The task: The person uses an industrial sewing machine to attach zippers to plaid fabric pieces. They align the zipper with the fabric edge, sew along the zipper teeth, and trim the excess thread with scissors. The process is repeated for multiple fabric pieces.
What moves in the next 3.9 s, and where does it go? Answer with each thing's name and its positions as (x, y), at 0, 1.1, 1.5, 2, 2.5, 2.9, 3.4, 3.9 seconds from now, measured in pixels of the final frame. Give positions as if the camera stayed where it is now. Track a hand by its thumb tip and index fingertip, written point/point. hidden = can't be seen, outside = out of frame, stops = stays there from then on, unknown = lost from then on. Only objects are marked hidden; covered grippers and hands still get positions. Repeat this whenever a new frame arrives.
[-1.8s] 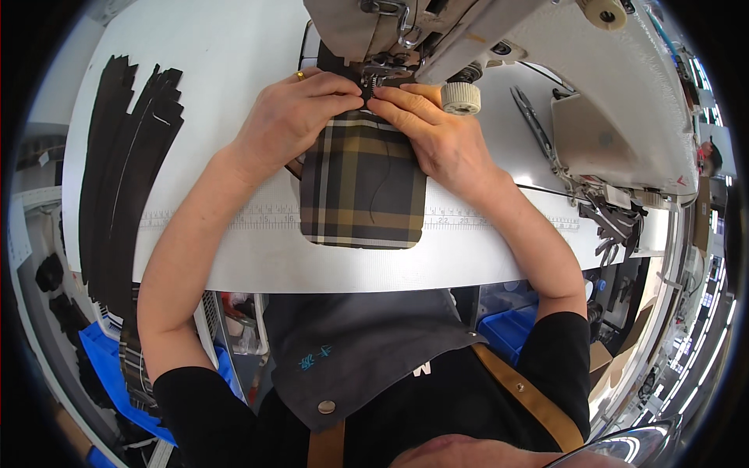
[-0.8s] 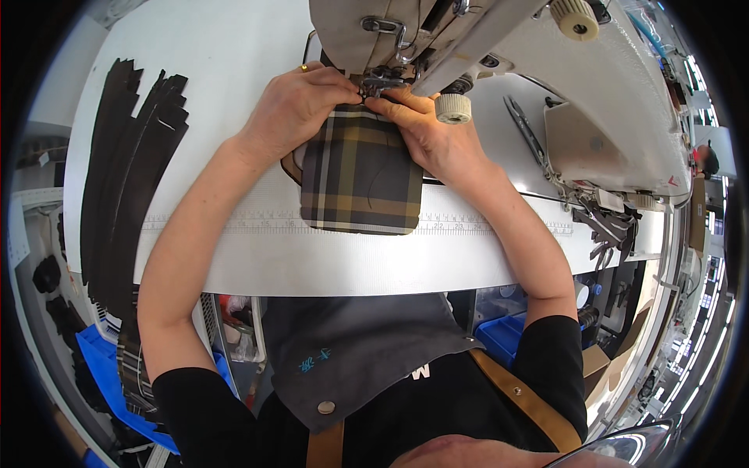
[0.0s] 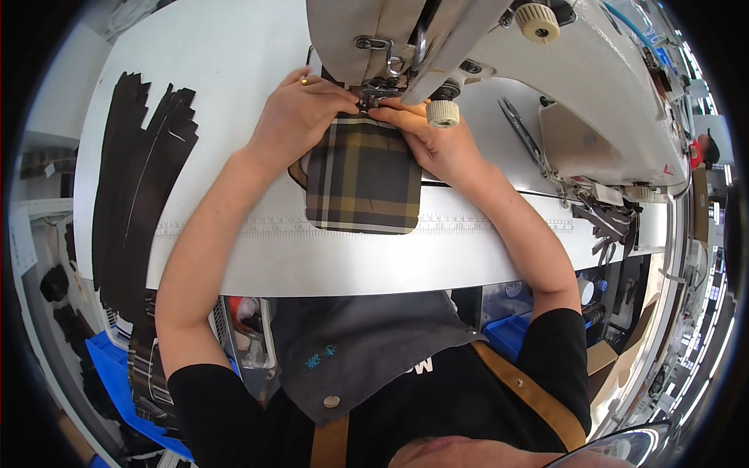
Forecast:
plaid panel with sewn zipper and dark lining: (364, 161) (305, 220) (306, 219) (298, 209) (311, 223) (264, 242) (162, 329) (193, 449)
metal thread scissors: (523, 133) (399, 232) (395, 197) (507, 187) stops
plaid panel with zipper slot: hidden (159, 339) (159, 339) (159, 339) (159, 339) (159, 339) (159, 339) (175, 314)
left hand: (333, 108)/(347, 104) (324, 294)/(321, 293) (326, 303)/(321, 301) (297, 299)/(290, 273) (296, 195)/(312, 191) (232, 234)/(230, 203) (166, 362)/(144, 333) (172, 353)/(158, 342)
right hand: (408, 125)/(380, 103) (401, 228)/(404, 212) (400, 203)/(408, 186) (435, 235)/(450, 202) (351, 320)/(353, 315) (406, 303)/(397, 291) (506, 158)/(494, 139) (511, 152)/(502, 132)

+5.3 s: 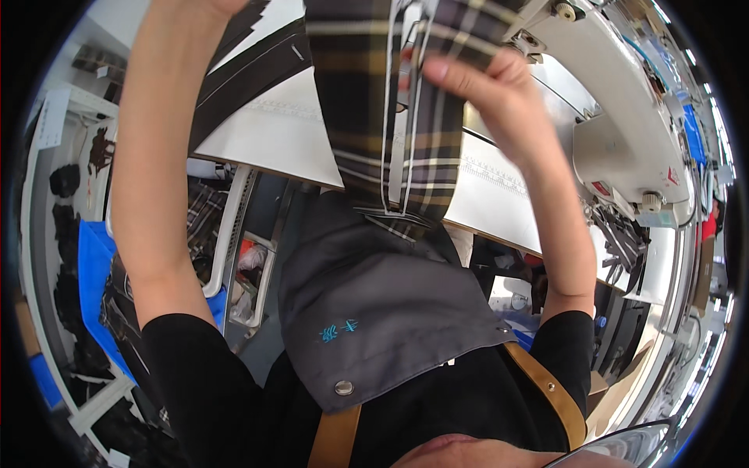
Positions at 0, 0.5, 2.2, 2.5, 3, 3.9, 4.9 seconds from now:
plaid panel with zipper slot: (398, 99) (379, 133) (432, 139) (433, 138) (436, 140) (406, 134) (437, 135)
brown zipper with metal teeth: hidden hidden hidden hidden hidden (588, 231) (479, 183)
right hand: (428, 69)/(408, 58) (435, 157)/(418, 126) (470, 93)/(466, 81) (512, 104)/(516, 97) (518, 99)/(523, 103) (596, 248)/(603, 240) (531, 158)/(537, 153)

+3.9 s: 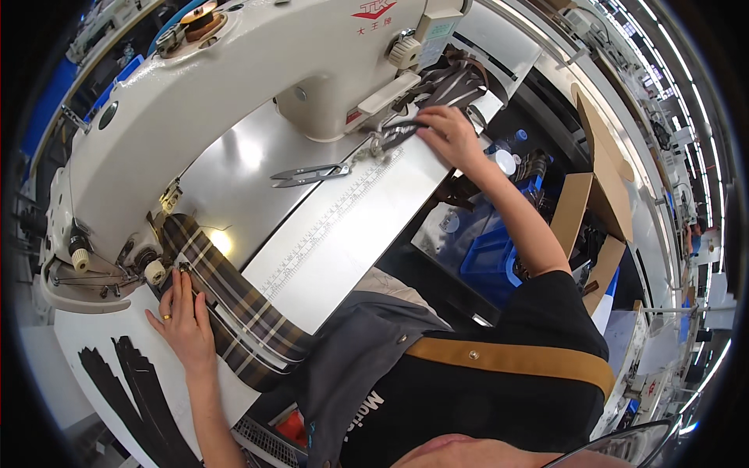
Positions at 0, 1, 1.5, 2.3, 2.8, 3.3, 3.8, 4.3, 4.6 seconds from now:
brown zipper with metal teeth: (400, 132) (272, 315) (249, 323) (246, 303) (240, 306) (241, 305) (242, 303) (245, 296) (246, 293)
stack of dark brown fabric strips: (150, 398) (150, 398) (150, 398) (150, 398) (150, 398) (150, 398) (150, 398) (150, 398) (153, 419)
left hand: (197, 295)/(182, 274) (293, 369)/(307, 359) (298, 394)/(250, 360) (195, 284)/(185, 269) (194, 286)/(188, 274) (198, 286)/(191, 273) (200, 286)/(192, 271) (194, 350)/(178, 338) (154, 395)/(148, 394)
right hand: (423, 130)/(419, 116) (260, 252)/(257, 239) (236, 296)/(205, 304) (225, 257)/(200, 265) (212, 265)/(199, 268) (219, 264)/(204, 265) (214, 265)/(203, 264) (213, 261)/(202, 259) (213, 259)/(201, 257)

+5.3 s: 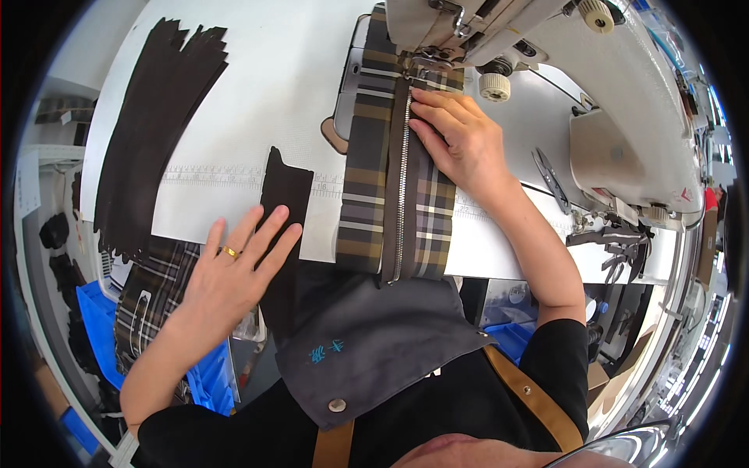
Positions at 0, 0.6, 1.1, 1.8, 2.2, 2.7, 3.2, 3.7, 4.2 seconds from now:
plaid panel with zipper slot: (396, 161) (400, 159) (429, 185) (432, 189) (431, 189) (431, 189) (431, 188) (432, 186) (430, 172)
dark brown lining strip: (282, 228) (288, 207) (366, 177) stops
left hand: (249, 266)/(288, 231) (281, 196)/(301, 168) (367, 113)/(395, 96) (371, 118)/(398, 101) (372, 120)/(399, 100) (368, 134)/(403, 105) (370, 131)/(403, 106) (366, 131)/(404, 104) (373, 129)/(407, 100)
right hand: (416, 122)/(418, 110) (418, 125)/(411, 107) (414, 127)/(415, 107) (416, 127)/(412, 109) (411, 128)/(411, 97) (411, 134)/(420, 104) (410, 133)/(424, 110) (410, 138)/(424, 108) (715, 188)/(717, 182)

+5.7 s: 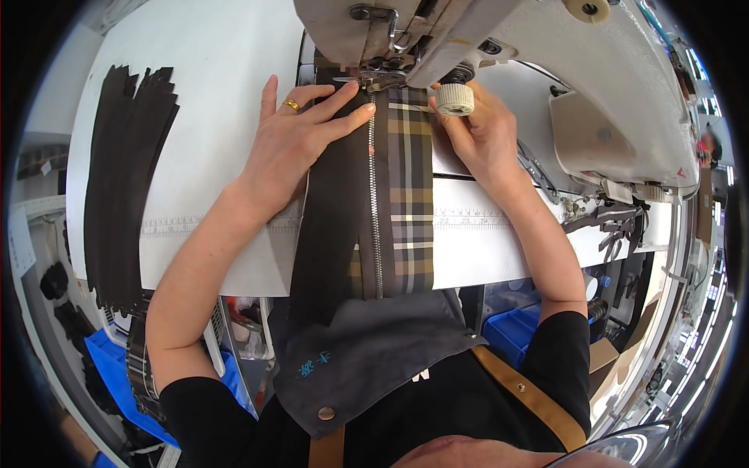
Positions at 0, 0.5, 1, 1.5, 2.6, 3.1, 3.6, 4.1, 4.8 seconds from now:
plaid panel with zipper slot: (404, 187) (409, 191) (409, 191) (408, 189) (405, 192) (405, 202) (417, 199) stops
brown zipper with metal teeth: (374, 197) (374, 197) (375, 197) (375, 197) (373, 204) (374, 211) (404, 218) (391, 206) (389, 210)
dark brown lining strip: (332, 205) (331, 204) (336, 207) (337, 205) (334, 212) (337, 221) (339, 215) (336, 213) (344, 215)
left hand: (330, 143)/(367, 109) (334, 147)/(368, 108) (341, 152)/(363, 113) (336, 140)/(365, 108) (317, 168)/(360, 146) (347, 273)/(350, 251) (336, 270)/(344, 251) (332, 266)/(344, 254) (357, 291)/(359, 261)
right hand: (432, 108)/(426, 89) (425, 103)/(432, 104) (448, 97)/(458, 102) (446, 88)/(456, 92) (419, 161)/(417, 131) (388, 294)/(364, 282) (410, 311)/(413, 287) (411, 287)/(390, 266) (388, 294)/(369, 278)

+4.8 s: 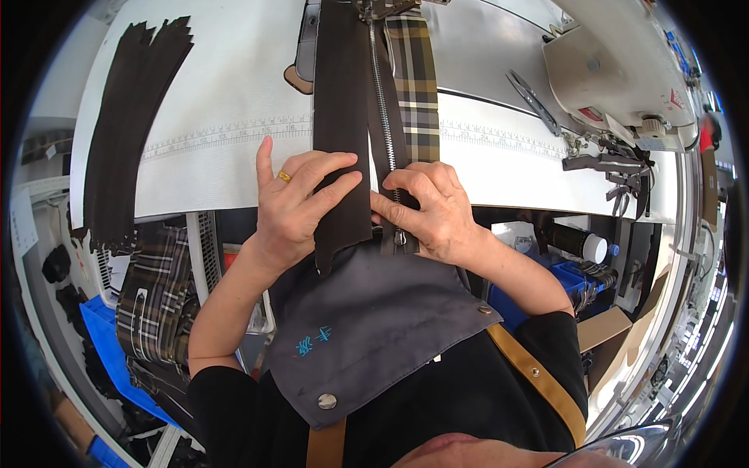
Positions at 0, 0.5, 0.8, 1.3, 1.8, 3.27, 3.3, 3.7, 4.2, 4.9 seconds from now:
plaid panel with zipper slot: (413, 111) (414, 119) (413, 121) (410, 123) (408, 118) (407, 106) (408, 106) (409, 107) (408, 102) (406, 80)
brown zipper with metal teeth: (387, 126) (386, 127) (382, 129) (374, 131) (373, 128) (372, 125) (373, 125) (373, 122) (374, 120) (372, 92)
dark brown lining strip: (342, 126) (342, 130) (340, 132) (342, 131) (342, 129) (341, 128) (341, 128) (344, 132) (343, 122) (342, 99)
left hand: (354, 208)/(357, 174) (338, 203)/(355, 175) (332, 202)/(355, 173) (353, 211)/(358, 175) (339, 202)/(354, 179) (327, 199)/(356, 181) (327, 201)/(355, 182) (325, 135)/(348, 109) (347, 89)/(351, 54) (359, 93)/(365, 42)
right hand: (388, 219)/(367, 195) (401, 220)/(382, 202) (399, 228)/(379, 208) (383, 233)/(371, 213) (409, 221)/(388, 207) (390, 190)/(374, 154) (390, 196)/(373, 160) (399, 223)/(374, 196) (401, 221)/(371, 195) (387, 191)/(370, 145)

